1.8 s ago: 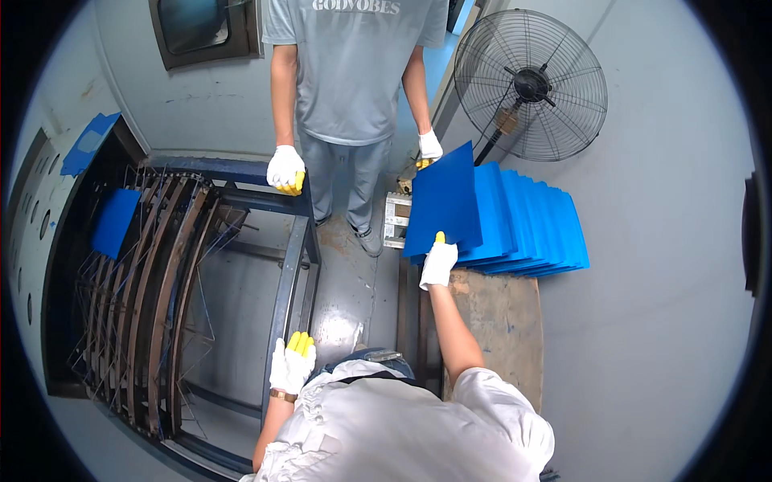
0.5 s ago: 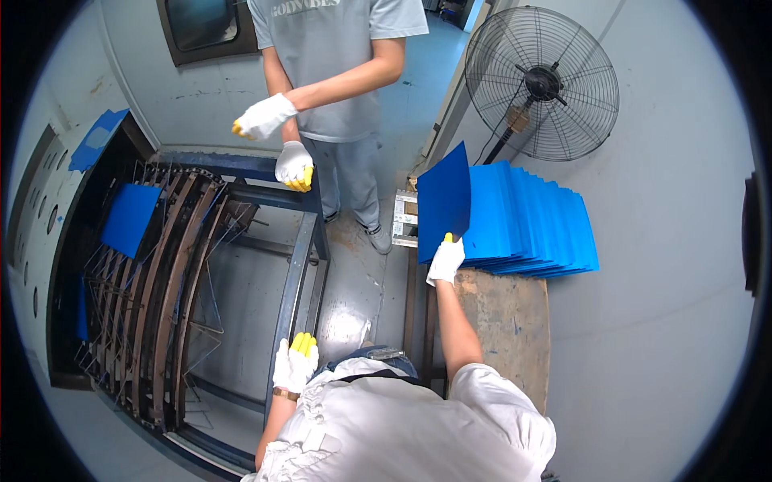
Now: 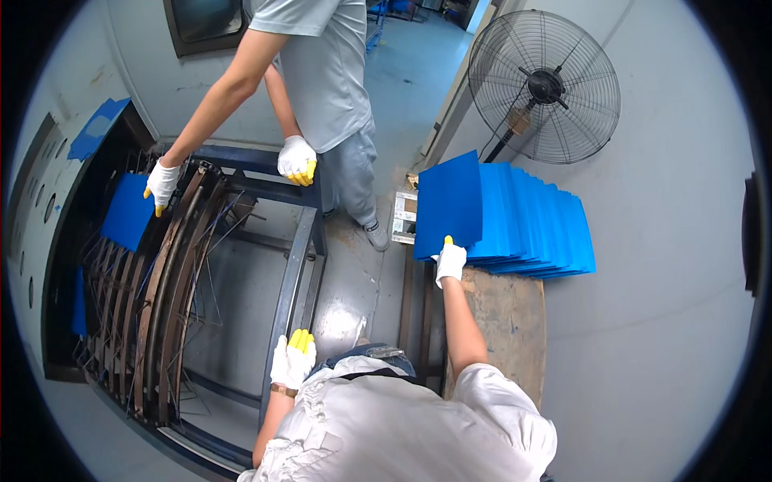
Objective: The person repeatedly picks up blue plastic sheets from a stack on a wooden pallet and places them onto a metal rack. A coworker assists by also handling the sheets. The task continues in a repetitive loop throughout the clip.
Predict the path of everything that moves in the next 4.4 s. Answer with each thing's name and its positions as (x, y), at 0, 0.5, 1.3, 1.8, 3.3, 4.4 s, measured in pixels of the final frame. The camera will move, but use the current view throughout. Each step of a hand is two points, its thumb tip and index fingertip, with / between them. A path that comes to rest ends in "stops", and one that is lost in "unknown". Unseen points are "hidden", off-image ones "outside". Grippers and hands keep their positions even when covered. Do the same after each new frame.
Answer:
blue plastic sheet: (449, 205) (448, 201) (465, 202) (478, 199) hidden hidden
blue plastic sheet: (78, 301) (78, 301) (78, 301) (78, 301) (66, 305) (407, 191)
left hand: (281, 337)/(299, 331) (279, 342)/(296, 335) (287, 347)/(303, 340) (276, 356)/(290, 350) (205, 386)/(206, 380) (239, 309)/(251, 298)
right hand: (449, 240)/(444, 245) (433, 245)/(445, 243) (435, 256)/(449, 242) (443, 245)/(441, 246) (78, 291)/(81, 294) (411, 248)/(412, 246)

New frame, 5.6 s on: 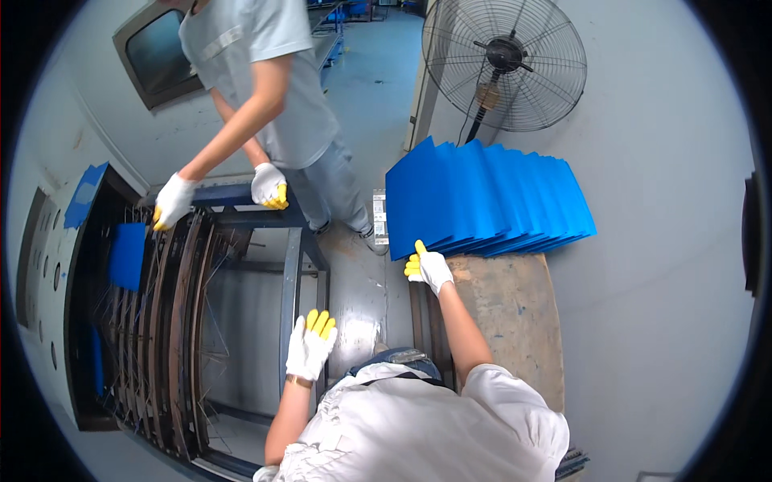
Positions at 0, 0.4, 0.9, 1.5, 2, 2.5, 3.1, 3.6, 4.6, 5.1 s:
white slotted metal rack: hidden hidden outside outside outside (493, 347) (471, 312) (456, 321) stops
left hand: (303, 319)/(316, 312) (396, 219)/(390, 208) (429, 240)/(427, 230) (417, 325)/(421, 321) (413, 354)/(417, 351) (387, 366)/(395, 362) (377, 328)/(380, 331) (322, 345)/(327, 342) (220, 431)/(226, 428) (170, 431)/(174, 416)
right hand: (420, 245)/(413, 257) (439, 280)/(430, 279) (607, 386)/(605, 389) outside outside (505, 328)/(512, 332) (474, 320)/(467, 320) (344, 328)/(337, 331) (124, 387)/(126, 394) (148, 375)/(137, 369)

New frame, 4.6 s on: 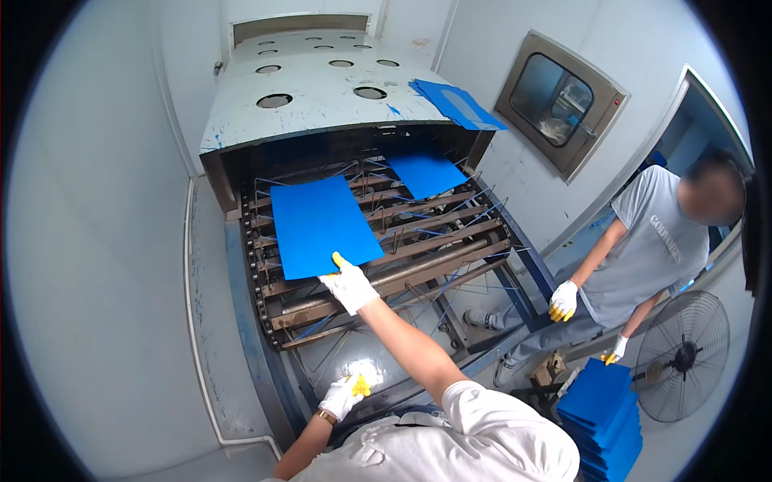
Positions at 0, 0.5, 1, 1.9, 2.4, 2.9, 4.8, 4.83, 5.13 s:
blue plastic sheet: (321, 224) (413, 277) (555, 353) (607, 380) (604, 382) (591, 379) hidden hidden hidden
blue plastic sheet: (427, 172) (427, 172) (427, 172) (427, 172) (427, 172) (427, 172) (543, 373) (574, 381) (639, 478)
left hand: (354, 376)/(360, 380) (357, 347)/(380, 346) (492, 341)/(507, 340) (466, 383)/(472, 389) (465, 388)/(472, 395) (423, 382)/(434, 386) (550, 339)/(562, 348) (556, 351)/(566, 362) (519, 408)/(511, 415)
right hand: (338, 253)/(327, 255) (469, 329)/(464, 314) (546, 393)/(546, 385) (581, 400)/(580, 398) (573, 403)/(560, 403) (522, 356)/(510, 359) (570, 430)/(573, 416) (570, 438)/(574, 426) outside

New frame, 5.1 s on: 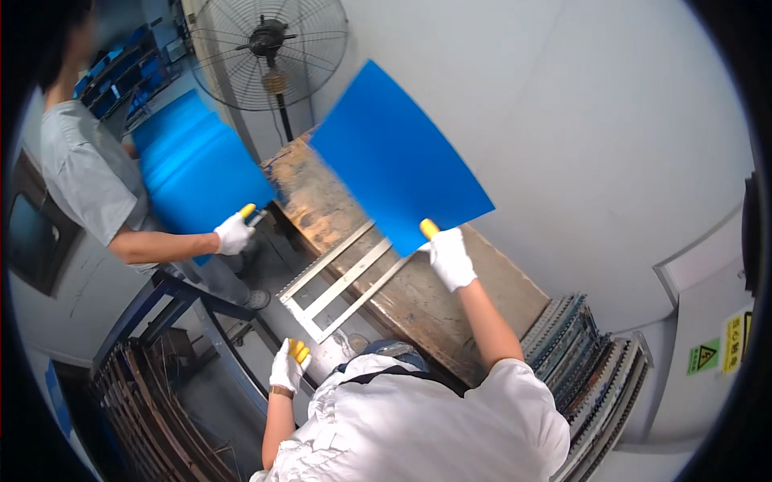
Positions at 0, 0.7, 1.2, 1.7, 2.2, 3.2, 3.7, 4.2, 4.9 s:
white slotted metal rack: (352, 275) (371, 260) (365, 267) (361, 272) (358, 270) (289, 211) stops
blue plastic sheet: (396, 157) (448, 177) (442, 179) (447, 179) (346, 140) stops
blue plastic sheet: outside outside outside outside outside outside outside outside (163, 450)
left hand: (283, 341)/(294, 343) (305, 341)/(317, 343) (303, 344)/(315, 346) (282, 362)/(300, 366) (267, 396)/(284, 396) (243, 460)/(245, 454) outside outside (163, 464)/(155, 447)
right hand: (425, 232)/(428, 236) (468, 213)/(469, 215) (466, 220)/(467, 221) (473, 224)/(474, 226) (377, 283)/(379, 286) (302, 219)/(307, 223) (201, 353)/(203, 354) outside (186, 391)/(174, 401)

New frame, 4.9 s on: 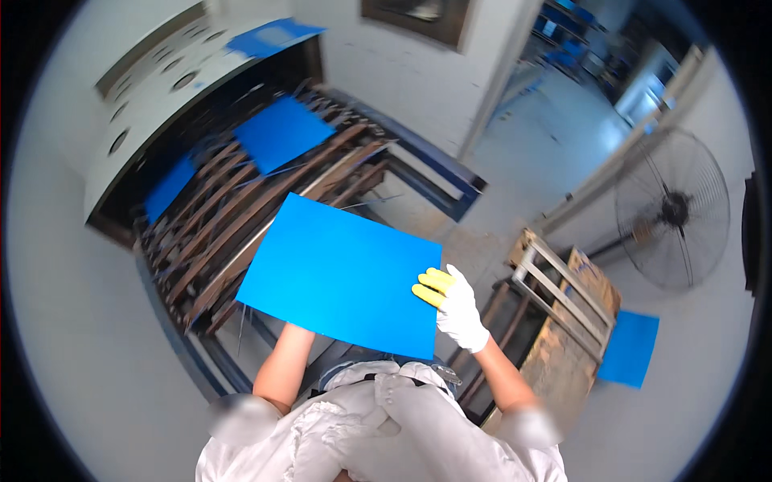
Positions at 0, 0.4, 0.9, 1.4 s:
blue plastic sheet: (341, 275) (540, 262) (650, 331) (634, 337)
left hand: (303, 257)/(324, 246) (499, 249)/(508, 262) (481, 284)/(484, 295) (459, 294)/(463, 304)
right hand: (437, 303)/(420, 290) (553, 314)/(553, 298) (636, 360)/(639, 359) (614, 372)/(612, 373)

